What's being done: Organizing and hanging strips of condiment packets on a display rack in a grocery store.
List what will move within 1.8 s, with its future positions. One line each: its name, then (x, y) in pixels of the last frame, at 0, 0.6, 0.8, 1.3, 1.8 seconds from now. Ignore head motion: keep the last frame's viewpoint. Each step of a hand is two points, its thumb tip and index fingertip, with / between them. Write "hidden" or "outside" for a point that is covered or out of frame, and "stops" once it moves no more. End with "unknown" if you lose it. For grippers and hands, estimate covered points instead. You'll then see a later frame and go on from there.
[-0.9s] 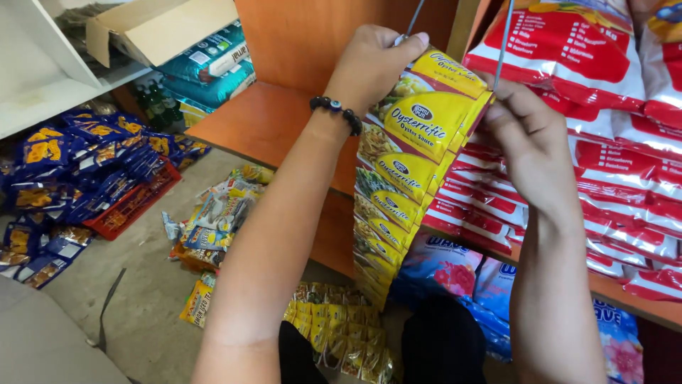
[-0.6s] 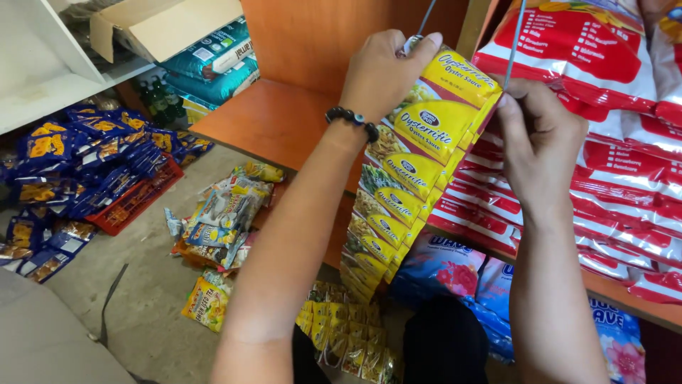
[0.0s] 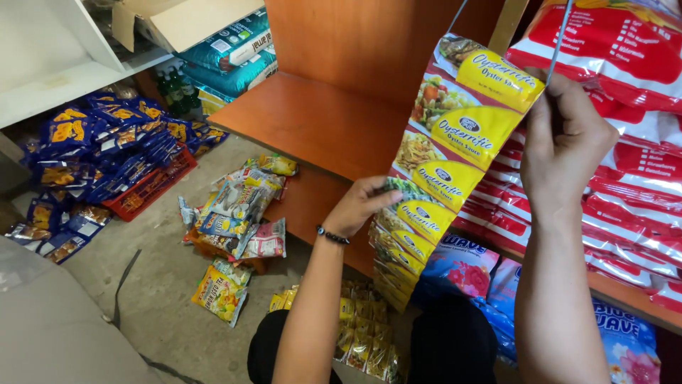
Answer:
strip of yellow oyster sauce packets: (442, 171) (421, 163) (423, 155) (445, 144) (448, 148)
left hand: (399, 195)/(405, 190) (387, 109)/(398, 102) (391, 53)/(408, 47) (434, 28)/(442, 30) (452, 26)/(458, 31)
right hand: (537, 92)/(535, 78) (512, 117)/(508, 111) (501, 137)/(500, 137) (488, 159)/(491, 168) (484, 175)/(487, 185)

